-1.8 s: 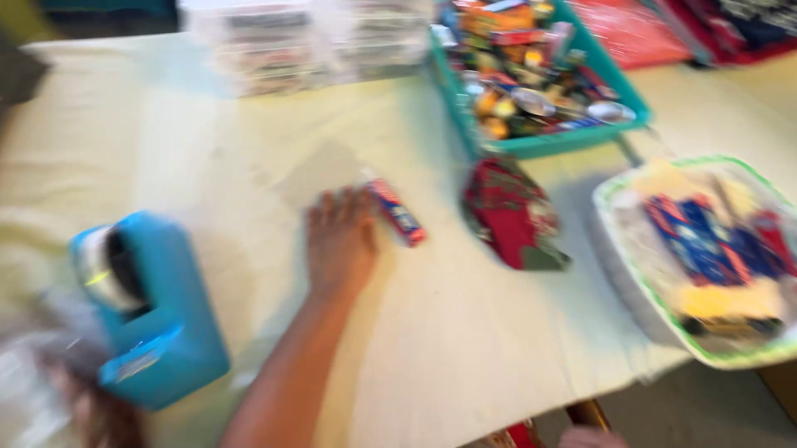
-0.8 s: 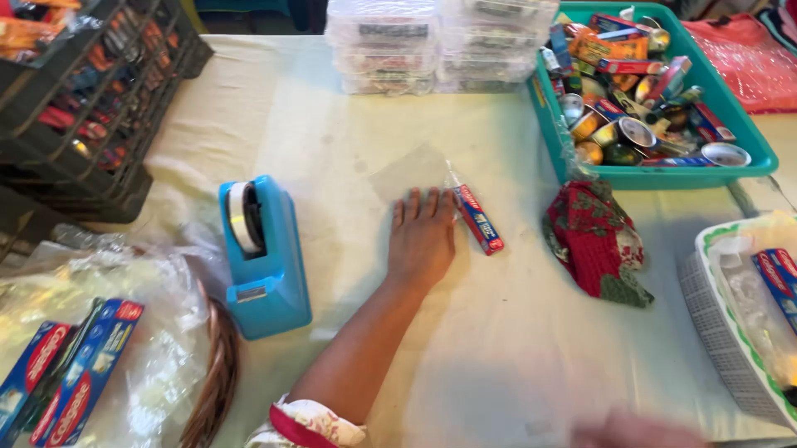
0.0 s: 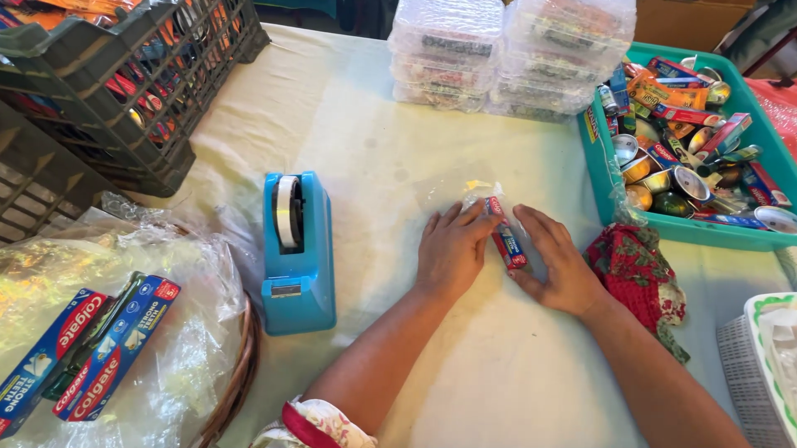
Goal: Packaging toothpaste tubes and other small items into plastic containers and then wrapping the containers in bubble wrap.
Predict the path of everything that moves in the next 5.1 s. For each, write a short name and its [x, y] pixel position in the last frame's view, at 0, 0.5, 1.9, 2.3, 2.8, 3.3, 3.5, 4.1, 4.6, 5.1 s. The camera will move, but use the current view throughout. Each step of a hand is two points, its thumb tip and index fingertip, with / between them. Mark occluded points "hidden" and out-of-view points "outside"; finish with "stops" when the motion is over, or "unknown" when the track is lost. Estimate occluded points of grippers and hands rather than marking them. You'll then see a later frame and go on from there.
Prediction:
small Colgate toothpaste box: [504, 234] [516, 217] stops
small clear plastic bag: [461, 197] [493, 207] [495, 214] stops
red floral cloth: [635, 281] [635, 281] [635, 281] [635, 281] [635, 281] [635, 281] [635, 281] [635, 281] [613, 288] [563, 287]
small dark bottle with green label: hidden hidden hidden hidden hidden hidden hidden [666, 133] [538, 233] [547, 242]
left hand: [486, 231]/[496, 217] [510, 257]/[524, 240] [500, 261]/[499, 235] [500, 261]/[498, 234] [500, 262]/[498, 233] [500, 258]/[502, 234] [498, 259]/[500, 236] [497, 263]/[504, 228] [512, 255]/[506, 233] [504, 269]/[511, 250]
right hand: [514, 271]/[518, 211] [520, 253]/[520, 206] [573, 47]/[604, 37] [590, 45]/[619, 32] [580, 57]/[616, 33] [711, 140]/[713, 138] [675, 152]/[695, 155] [653, 140]/[668, 123] [586, 278]/[599, 237] [531, 290]/[533, 245]

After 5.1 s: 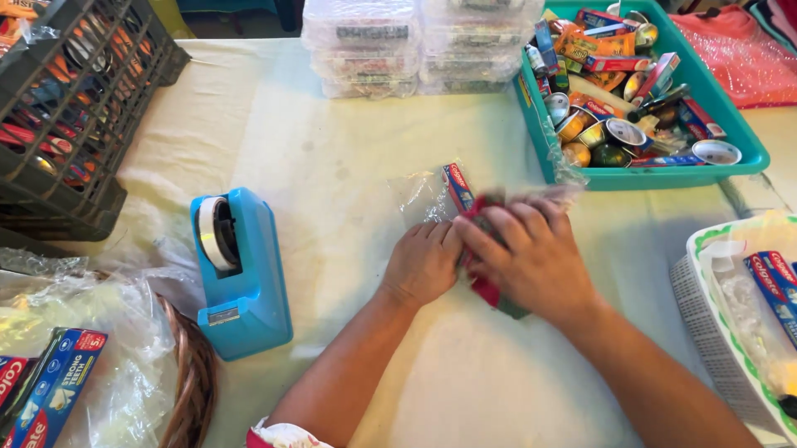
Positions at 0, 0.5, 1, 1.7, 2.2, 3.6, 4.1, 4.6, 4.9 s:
small clear plastic bag: [430, 197] [430, 197] [430, 197] [435, 202] [438, 209] [445, 211] stops
red floral cloth: [496, 255] [567, 248] [634, 229] stops
small dark bottle with green label: [490, 214] [497, 222] [499, 224] [436, 253] [433, 250] [416, 206] stops
left hand: [455, 247]/[458, 227] [466, 238]/[451, 228] [478, 259]/[458, 232] [450, 237]/[447, 222] [423, 270]/[413, 234] [424, 263]/[412, 257] [410, 247]/[410, 237] [412, 248]/[414, 237] [429, 257]/[412, 218]
right hand: [475, 263]/[466, 220] [564, 229]/[564, 203] [489, 254]/[481, 226] [461, 283]/[464, 281] [454, 290]/[448, 270] [533, 87]/[530, 75] unknown

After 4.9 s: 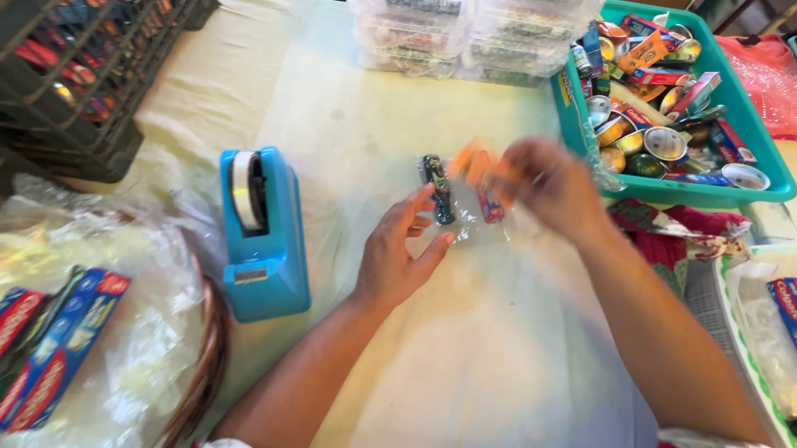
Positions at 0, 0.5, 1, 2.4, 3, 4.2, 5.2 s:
red floral cloth: [673, 236] [632, 232] [471, 307] [632, 256] stops
orange sachet: [481, 168] [477, 268] hidden [486, 258] [479, 251] [455, 201] [451, 182]
left hand: [449, 235]/[437, 195] [465, 265]/[463, 255] [472, 275]/[453, 240] [421, 238]/[425, 210] [415, 250]/[428, 221] [431, 261]/[434, 242] [428, 261]/[443, 219]
right hand: [504, 178]/[514, 161] [632, 225]/[660, 208] [483, 305]/[463, 236] [513, 274]/[508, 265] [505, 287]/[496, 278] [445, 289]/[459, 229] [488, 257]/[502, 254]

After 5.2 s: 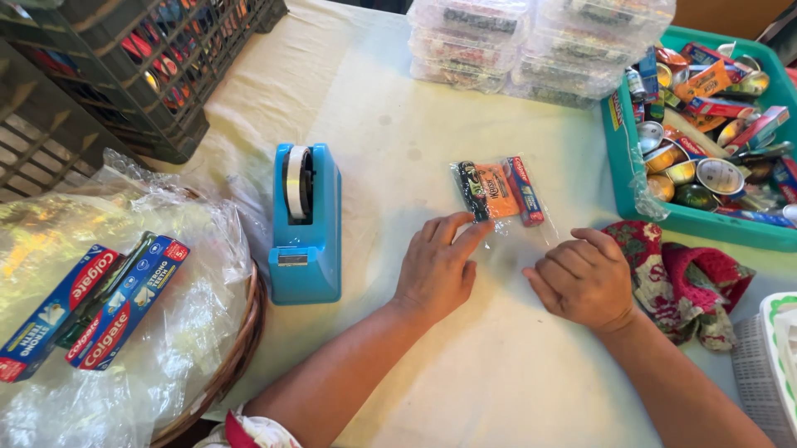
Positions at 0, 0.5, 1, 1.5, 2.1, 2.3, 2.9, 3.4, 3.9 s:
small Colgate toothpaste box: [523, 190] [528, 193] [526, 196] [524, 199] [522, 207] [521, 210] [536, 216] [550, 230] [522, 245]
small clear plastic bag: [501, 202] [503, 205] [503, 206] [500, 210] [497, 213] [495, 212] [527, 239] [553, 254] [525, 275]
small dark bottle with green label: [473, 192] [473, 197] [475, 200] [472, 200] [471, 205] [468, 203] [512, 256] [539, 280] [524, 304]
orange sachet: [497, 190] [503, 196] [503, 199] [500, 200] [496, 208] [494, 208] [518, 238] [541, 256] [523, 277]
left hand: [467, 265]/[486, 226] [469, 251]/[481, 247] [469, 253]/[475, 250] [475, 260]/[483, 253] [474, 244]/[473, 243] [484, 244]/[482, 241] [566, 302]/[563, 306] [564, 282]/[541, 227] [512, 247]/[512, 252]
right hand: [526, 267]/[541, 266] [537, 262]/[538, 228] [537, 263]/[539, 227] [537, 264]/[536, 228] [529, 257]/[522, 243] [533, 252]/[543, 246] [593, 235]/[568, 235] [604, 228]/[588, 233] [573, 239]/[561, 252]

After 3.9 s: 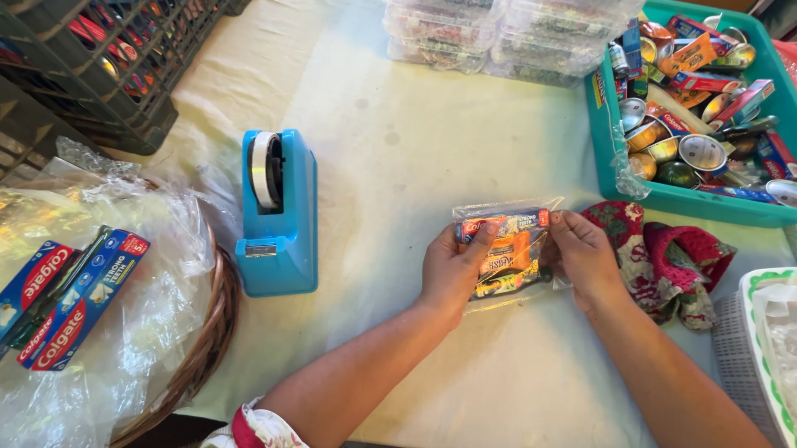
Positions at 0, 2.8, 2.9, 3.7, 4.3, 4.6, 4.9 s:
small Colgate toothpaste box: [504, 224] [564, 209] [558, 211] [562, 215] [561, 217] [568, 219] [557, 220]
small clear plastic bag: [508, 254] [563, 240] [558, 242] [563, 247] [563, 248] [569, 250] [557, 250]
small dark bottle with green label: [508, 283] [562, 267] [557, 269] [566, 273] [563, 275] [568, 277] [558, 278]
orange sachet: [506, 255] [557, 242] [551, 243] [563, 247] [561, 250] [572, 249] [551, 252]
clear hinged plastic container: hidden hidden hidden [484, 260] [478, 252] [504, 264] [453, 247]
right hand: [555, 215]/[544, 230] [613, 204]/[599, 213] stops

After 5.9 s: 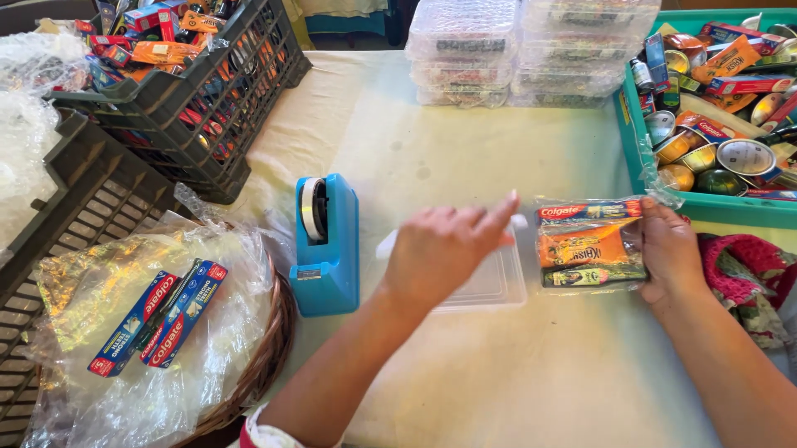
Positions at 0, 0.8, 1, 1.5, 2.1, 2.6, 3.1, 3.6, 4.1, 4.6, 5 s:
small Colgate toothpaste box: [589, 212] [619, 199] [627, 197] [548, 242] [511, 271] [494, 261] [492, 264] [489, 257] [498, 258] [499, 248] [509, 227]
small clear plastic bag: [590, 245] [611, 230] [617, 228] [553, 274] [518, 298] [501, 286] [496, 289] [494, 284] [504, 286] [499, 271] [510, 249]
small dark bottle with green label: [592, 275] [600, 262] [604, 261] [556, 307] [525, 325] [511, 309] [505, 312] [503, 308] [503, 304] [499, 295] [509, 269]
orange sachet: [583, 246] [599, 233] [605, 232] [548, 277] [517, 301] [498, 287] [491, 290] [488, 285] [497, 286] [495, 270] [505, 248]
clear hinged plastic container: [463, 264] [456, 234] [459, 221] [510, 245] [514, 254] [494, 246] [491, 246] [493, 242] [519, 275] [506, 269] [518, 245]
left hand: [509, 247]/[510, 204] [423, 209]/[357, 174] [404, 199]/[409, 198] [449, 213]/[465, 210] [456, 222]/[472, 217] [440, 216]/[454, 213] [438, 214]/[428, 197] [446, 220]/[434, 190] [465, 323]/[482, 246] [478, 323]/[470, 275] [478, 287]/[474, 259]
right hand: [649, 198]/[632, 209] [695, 194]/[671, 195] [705, 193]/[680, 198] [619, 216]/[602, 234] [568, 240]/[557, 253] [556, 273]/[542, 252] [517, 313]/[509, 261] [525, 314]/[519, 266] [548, 328]/[560, 296] [547, 304]/[532, 243] [548, 298]/[547, 228]

